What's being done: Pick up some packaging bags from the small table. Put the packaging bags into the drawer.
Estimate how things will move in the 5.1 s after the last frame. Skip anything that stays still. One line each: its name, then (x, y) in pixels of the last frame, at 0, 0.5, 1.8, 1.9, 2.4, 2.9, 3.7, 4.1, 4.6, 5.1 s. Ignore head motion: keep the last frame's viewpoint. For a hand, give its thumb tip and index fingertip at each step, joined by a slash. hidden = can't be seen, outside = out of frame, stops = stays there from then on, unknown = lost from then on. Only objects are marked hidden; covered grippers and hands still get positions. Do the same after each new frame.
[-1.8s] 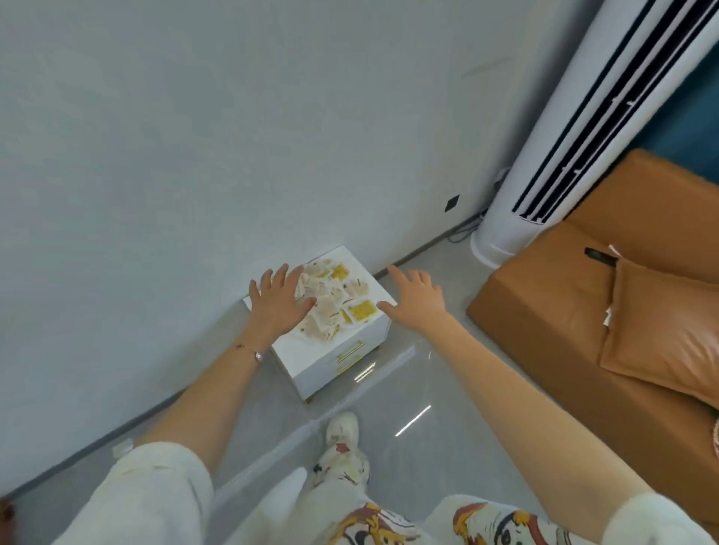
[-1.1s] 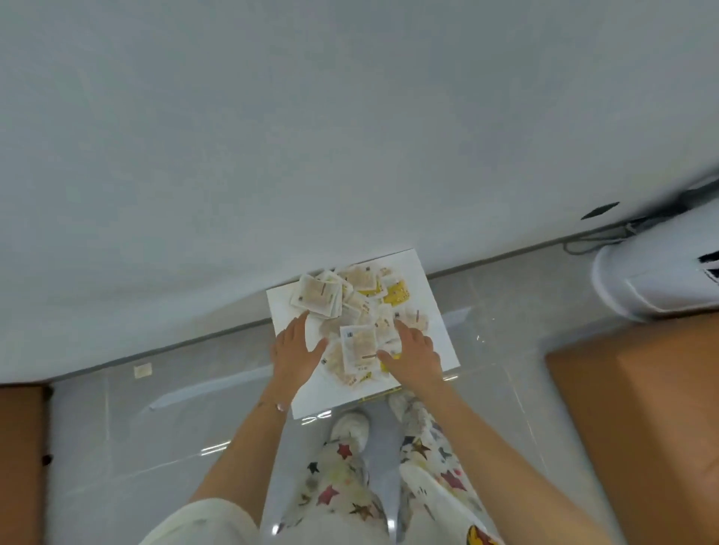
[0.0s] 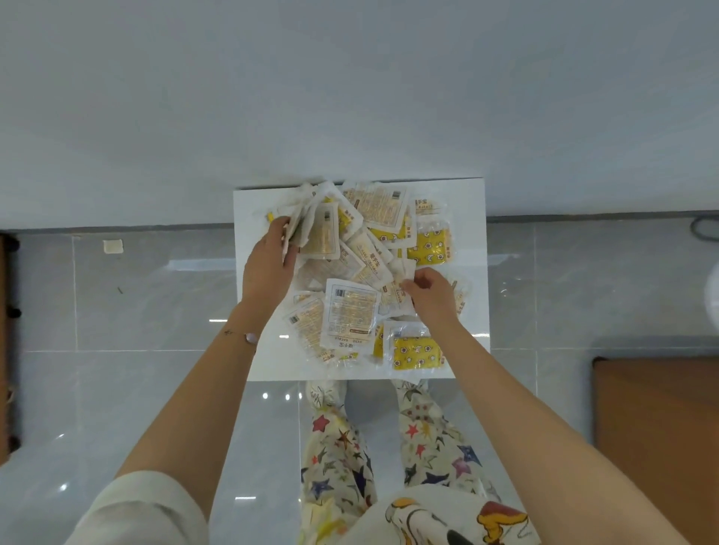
bunch of white and yellow packaging bags: (299, 220) (274, 254) outside outside hidden outside outside outside outside outside
bunch of white and yellow packaging bags: (407, 287) (413, 282) outside outside hidden outside outside outside outside outside
left hand: (293, 241)/(288, 219) (261, 257)/(262, 241) outside unknown
right hand: (405, 282)/(406, 284) (421, 277)/(426, 265) outside unknown

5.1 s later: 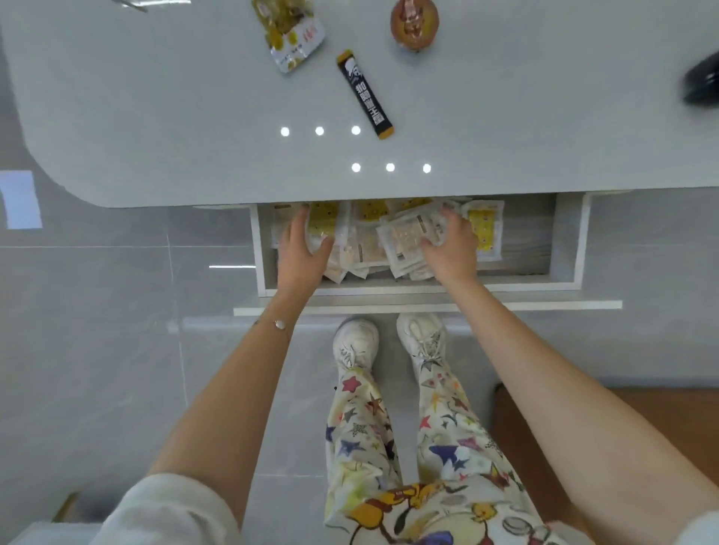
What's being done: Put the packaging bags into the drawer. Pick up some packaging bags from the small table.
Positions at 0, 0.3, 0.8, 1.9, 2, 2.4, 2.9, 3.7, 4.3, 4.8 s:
bunch of white and yellow packaging bags: (324, 222) (305, 236) hidden hidden hidden hidden hidden hidden hidden hidden
bunch of white and yellow packaging bags: (411, 236) (410, 262) hidden hidden hidden hidden hidden hidden hidden hidden
left hand: (329, 235)/(304, 204) (266, 267)/(234, 223) unknown
right hand: (422, 239)/(438, 213) (404, 253)/(415, 213) unknown

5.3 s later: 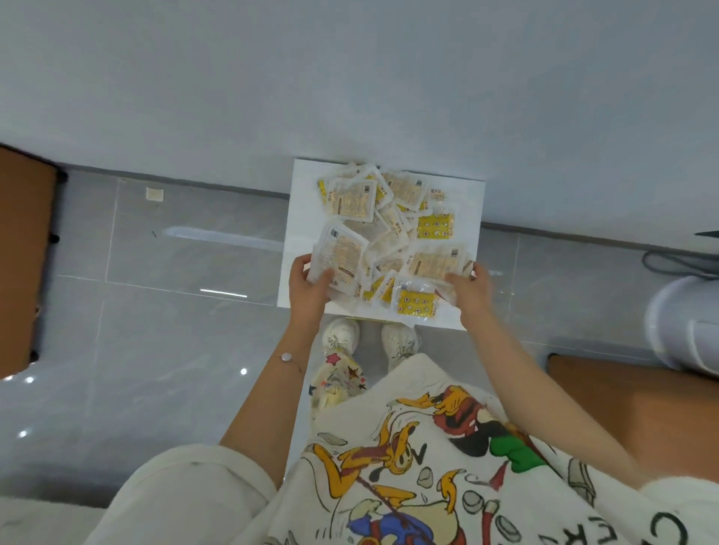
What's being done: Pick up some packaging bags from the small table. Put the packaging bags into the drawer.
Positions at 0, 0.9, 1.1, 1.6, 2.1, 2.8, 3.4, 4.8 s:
bunch of white packaging bags: (339, 257) outside outside outside outside outside outside hidden
bunch of white packaging bags: (437, 265) outside outside outside outside outside outside hidden
left hand: (332, 271)/(320, 260) outside outside outside outside outside outside outside
right hand: (445, 277)/(459, 265) outside outside outside outside outside outside outside

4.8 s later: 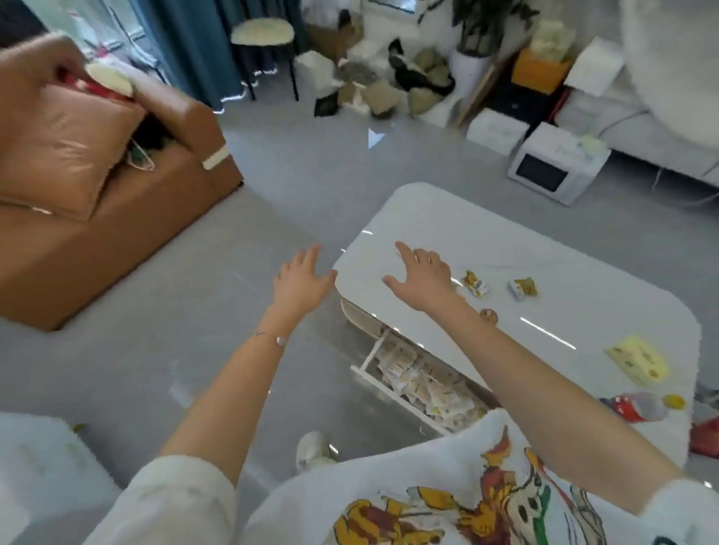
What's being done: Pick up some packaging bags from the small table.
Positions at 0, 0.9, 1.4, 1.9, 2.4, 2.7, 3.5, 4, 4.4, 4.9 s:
left hand: (333, 270)/(317, 243) outside outside outside outside outside outside outside outside outside
right hand: (385, 273)/(402, 240) outside outside outside outside outside outside outside outside outside

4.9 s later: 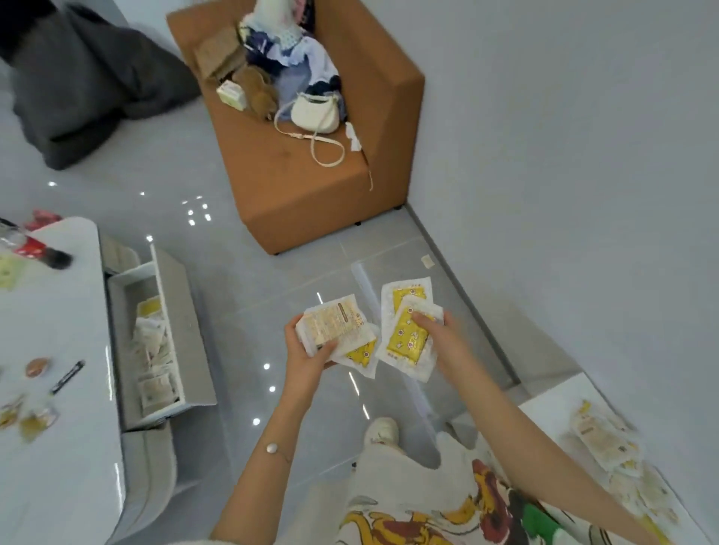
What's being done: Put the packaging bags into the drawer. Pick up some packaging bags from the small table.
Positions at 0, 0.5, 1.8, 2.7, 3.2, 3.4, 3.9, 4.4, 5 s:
bunch of white and yellow packaging bags: (339, 329) (228, 285) (73, 303) (150, 383) (131, 376) (92, 369) hidden hidden hidden
bunch of yellow and white packaging bags: (409, 328) (283, 255) (97, 237) (144, 341) (129, 349) (94, 345) hidden hidden hidden
left hand: (334, 340)/(309, 316) (229, 293)/(195, 287) (76, 303)/(55, 328) (152, 377)/(153, 390) (134, 381)/(126, 399) (95, 375)/(78, 395) outside outside outside
right hand: (409, 318)/(412, 312) (277, 246)/(283, 238) (81, 235)/(92, 236) (135, 342)/(139, 340) (130, 339)/(124, 341) (90, 336)/(81, 346) outside outside outside

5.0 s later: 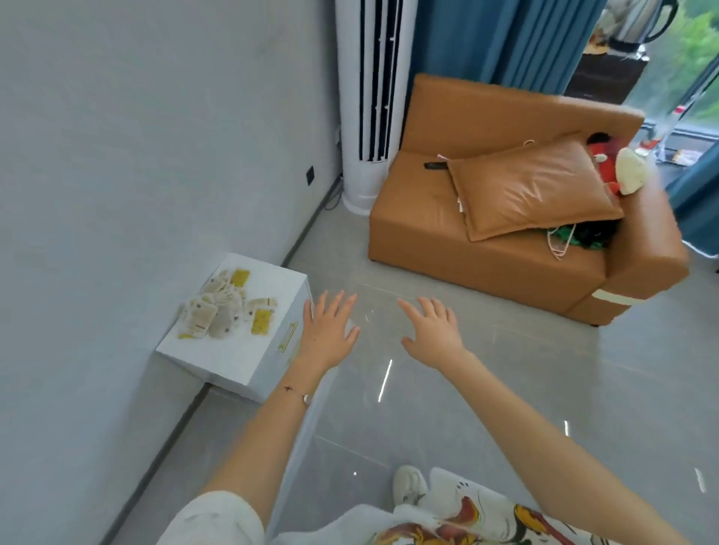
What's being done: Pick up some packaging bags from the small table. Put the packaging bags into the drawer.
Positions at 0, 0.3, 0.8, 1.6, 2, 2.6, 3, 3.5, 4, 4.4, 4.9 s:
bunch of white packaging bags: (200, 317) (200, 317) (200, 317) (200, 317) (202, 319) (225, 318) (222, 316) (176, 363) outside outside outside
bunch of yellow and white packaging bags: (239, 278) (239, 278) (239, 278) (239, 278) (240, 280) (255, 275) (258, 272) (193, 302) (138, 543) outside outside
left hand: (357, 323)/(351, 292) (305, 300)/(290, 279) (220, 292)/(200, 284) (224, 322)/(202, 335) (201, 316)/(188, 337) (233, 317)/(217, 330) (225, 322)/(220, 324) (188, 360)/(175, 373) outside outside outside
right hand: (403, 335)/(403, 296) (350, 294)/(343, 261) (271, 250)/(264, 229) (233, 282)/(237, 265) (234, 280)/(232, 264) (252, 274)/(254, 268) (255, 269)/(257, 265) (188, 297)/(182, 297) (135, 528)/(119, 535) outside outside

